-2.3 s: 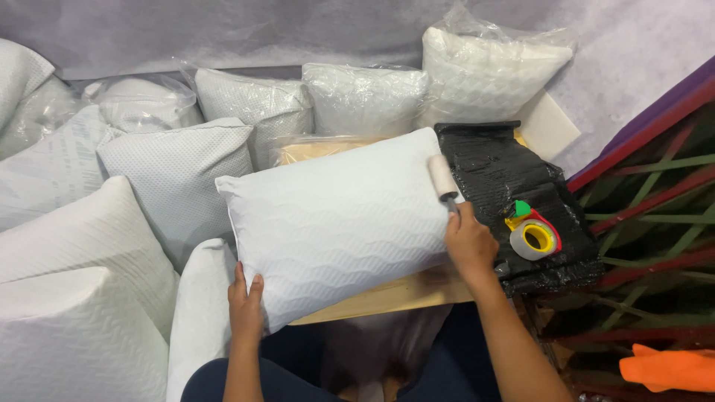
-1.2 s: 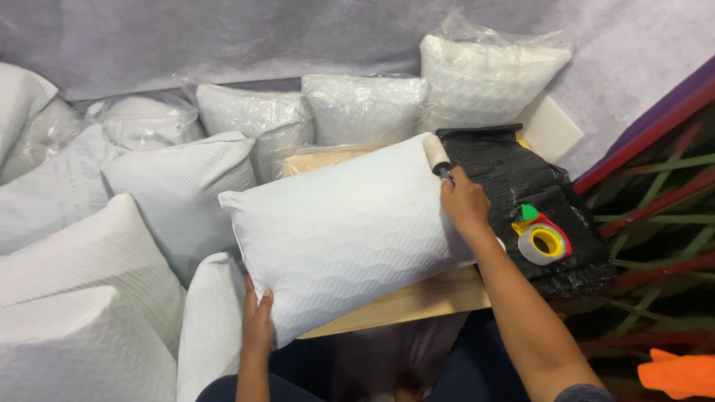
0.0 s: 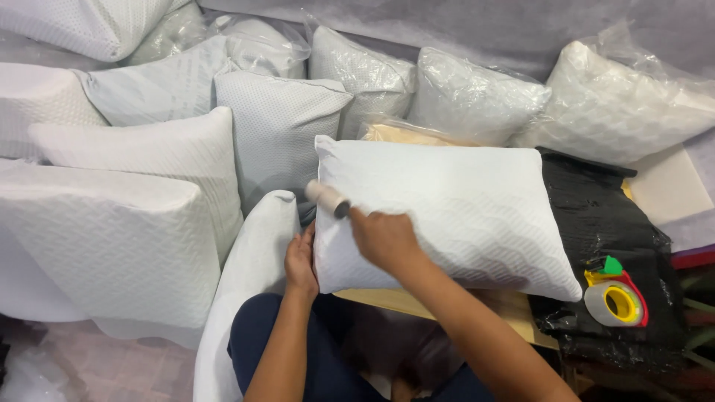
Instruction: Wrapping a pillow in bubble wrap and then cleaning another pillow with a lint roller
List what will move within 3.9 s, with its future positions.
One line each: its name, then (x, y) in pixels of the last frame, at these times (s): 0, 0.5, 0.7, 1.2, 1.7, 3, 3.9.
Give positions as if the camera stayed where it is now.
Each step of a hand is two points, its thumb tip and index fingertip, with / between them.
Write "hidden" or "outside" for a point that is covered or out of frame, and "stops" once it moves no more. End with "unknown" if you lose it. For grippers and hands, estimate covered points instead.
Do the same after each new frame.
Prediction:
white quilted pillow: (436, 212) (431, 215) (439, 210) (438, 215) (440, 216) (417, 224) (434, 215)
lint roller with dark handle: (331, 201) (454, 223) (369, 260) (470, 282) (412, 274) (584, 212) (569, 289)
left hand: (298, 236)/(315, 221) (324, 232)/(319, 217) (323, 229)/(323, 221) (333, 225)/(336, 228) (326, 228)/(337, 229) (363, 293)/(334, 259) (396, 312)/(398, 310)
right hand: (363, 224)/(362, 220) (446, 271)/(456, 260) (385, 300)/(394, 289) (473, 318)/(480, 308) (414, 312)/(422, 307) (516, 221)/(529, 231) (537, 306)/(533, 312)

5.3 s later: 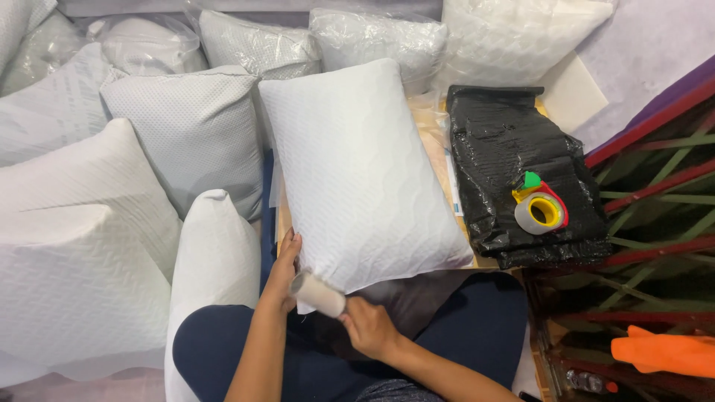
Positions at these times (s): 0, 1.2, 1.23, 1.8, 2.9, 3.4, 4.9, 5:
white quilted pillow: (355, 179) (357, 186) (359, 184) (330, 165) (331, 151) (340, 163) (348, 180) (332, 176)
lint roller with dark handle: (322, 297) (425, 121) (432, 125) (389, 88) (314, 236) (436, 183) (462, 158) (450, 134)
left hand: (298, 234)/(294, 227) (293, 205)/(288, 204) (289, 202)/(286, 202) (304, 212)/(280, 204) (232, 210)/(237, 212) (236, 214)/(250, 221) (275, 233)/(262, 229) (272, 243)/(257, 243)
right hand: (349, 314)/(351, 309) (419, 155)/(435, 152) (422, 159)/(439, 158) (402, 133)/(408, 122) (318, 265)/(322, 260) (423, 207)/(425, 204) (416, 167)/(427, 174) (405, 151)/(418, 157)

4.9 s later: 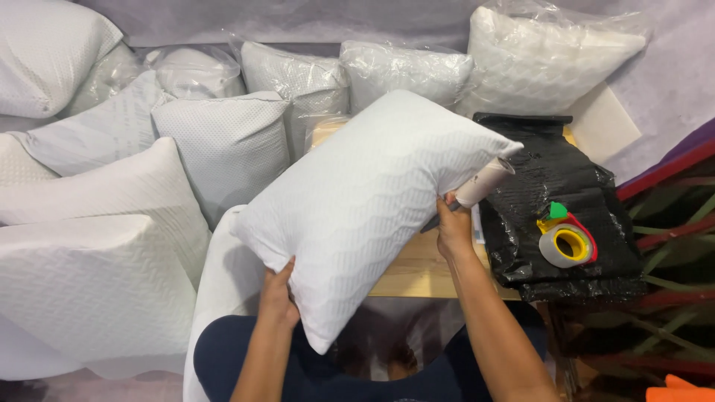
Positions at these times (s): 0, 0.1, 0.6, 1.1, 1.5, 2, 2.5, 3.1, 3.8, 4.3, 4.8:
white quilted pillow: (366, 203) (352, 199) (334, 170) (342, 179) (363, 176) (374, 178) (369, 182) (355, 192) (358, 203) (351, 204) (369, 165)
lint roller with dark handle: (480, 186) (468, 163) (415, 171) (462, 235) (476, 242) (339, 288) (411, 248) (495, 233) (457, 165) (423, 152) (472, 149)
left hand: (295, 252)/(283, 246) (291, 261)/(277, 260) (333, 275)/(338, 279) (299, 236)/(277, 230) (324, 207)/(309, 213) (326, 209)/(309, 221) (336, 209)/(314, 217) (328, 269)/(312, 260) (296, 226)/(289, 230) (313, 218)/(300, 204) (318, 191)/(301, 169)
right hand: (434, 193)/(445, 200) (424, 177)/(436, 184) (409, 201)/(415, 201) (452, 258)/(456, 253) (453, 267)/(459, 263) (368, 306)/(368, 298) (409, 279)/(417, 268) (473, 256)/(475, 259) (454, 191)/(460, 198) (416, 184)/(423, 186) (450, 177)/(450, 187)

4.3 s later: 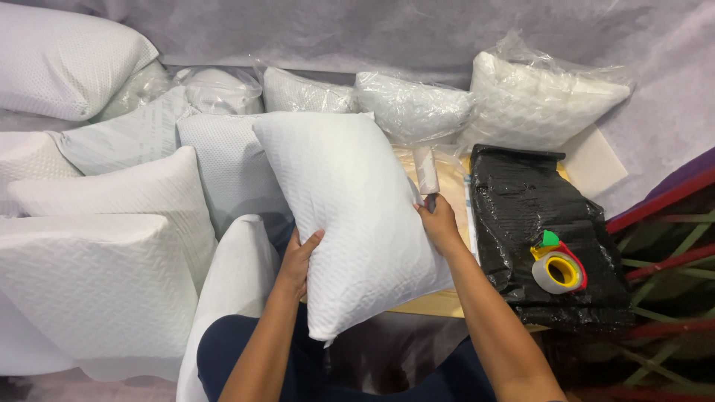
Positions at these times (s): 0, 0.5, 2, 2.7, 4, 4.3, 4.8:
white quilted pillow: (357, 218) (377, 183) (375, 223) (380, 224) (369, 220) stops
lint roller with dark handle: (427, 175) (472, 176) (458, 141) (449, 147) (416, 267) (364, 296) (358, 238)
left hand: (323, 227)/(311, 214) (329, 202)/(315, 182) (321, 238)/(307, 216) (331, 233)/(314, 213) (285, 260)/(295, 251) (288, 277)/(297, 260) (294, 287)/(291, 265)
right hand: (419, 204)/(426, 207) (451, 199)/(450, 209) (464, 163)/(465, 172) (457, 166)/(463, 173) (435, 293)/(441, 290) (390, 300)/(403, 297) (392, 237)/(395, 240)

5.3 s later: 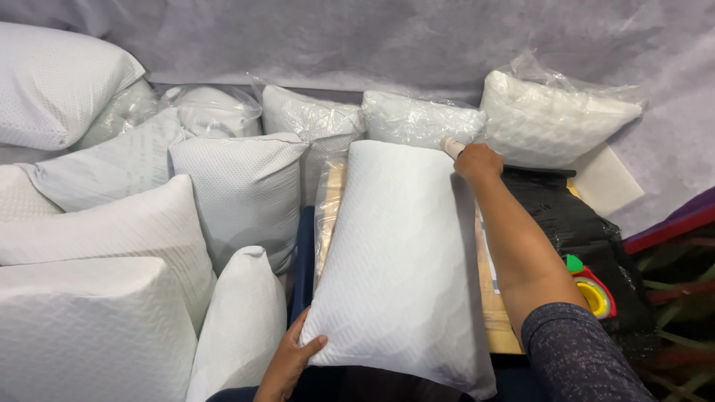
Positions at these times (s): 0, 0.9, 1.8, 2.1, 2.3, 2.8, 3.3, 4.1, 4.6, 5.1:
white quilted pillow: (399, 262) (399, 242) (411, 264) (409, 251) (381, 229) (349, 237) (366, 238) (361, 256) (363, 254) (356, 264)
lint roller with dark handle: (452, 147) (334, 358) (488, 214) (461, 162) (460, 113) (483, 227) (330, 344) (439, 244) (462, 230) (492, 245)
left hand: (328, 333)/(316, 305) (262, 323)/(315, 312) (352, 277)/(340, 261) (382, 309)/(353, 278) (425, 334)/(387, 310) (287, 289)/(252, 287) (287, 285)/(259, 292) (291, 304)/(272, 297) (290, 309)/(262, 300) (284, 305)/(261, 270)
right hand: (464, 165)/(467, 163) (371, 354)/(373, 342) (489, 233)/(480, 243) (472, 192)/(472, 205) (471, 161)/(471, 167) (486, 253)/(476, 261) (357, 356)/(358, 351) (440, 278)/(437, 269) (465, 260)/(461, 258) (499, 274)/(488, 286)

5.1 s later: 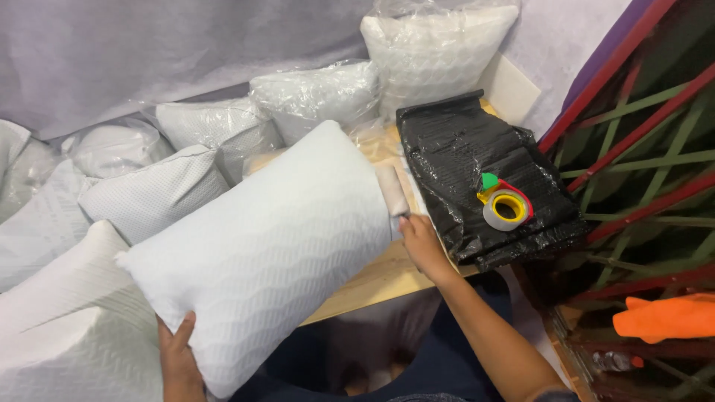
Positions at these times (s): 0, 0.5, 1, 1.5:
white quilted pillow: (266, 255) (289, 254) (269, 253) (296, 250)
lint roller with dark handle: (393, 194) (386, 175) (344, 197) (377, 214)
left hand: (195, 315)/(169, 291) (194, 291)/(188, 272) (167, 293)/(162, 288) (235, 268)/(210, 249)
right hand: (406, 219)/(402, 232) (397, 188)/(401, 195) (362, 223)/(368, 219) (393, 253)/(391, 236)

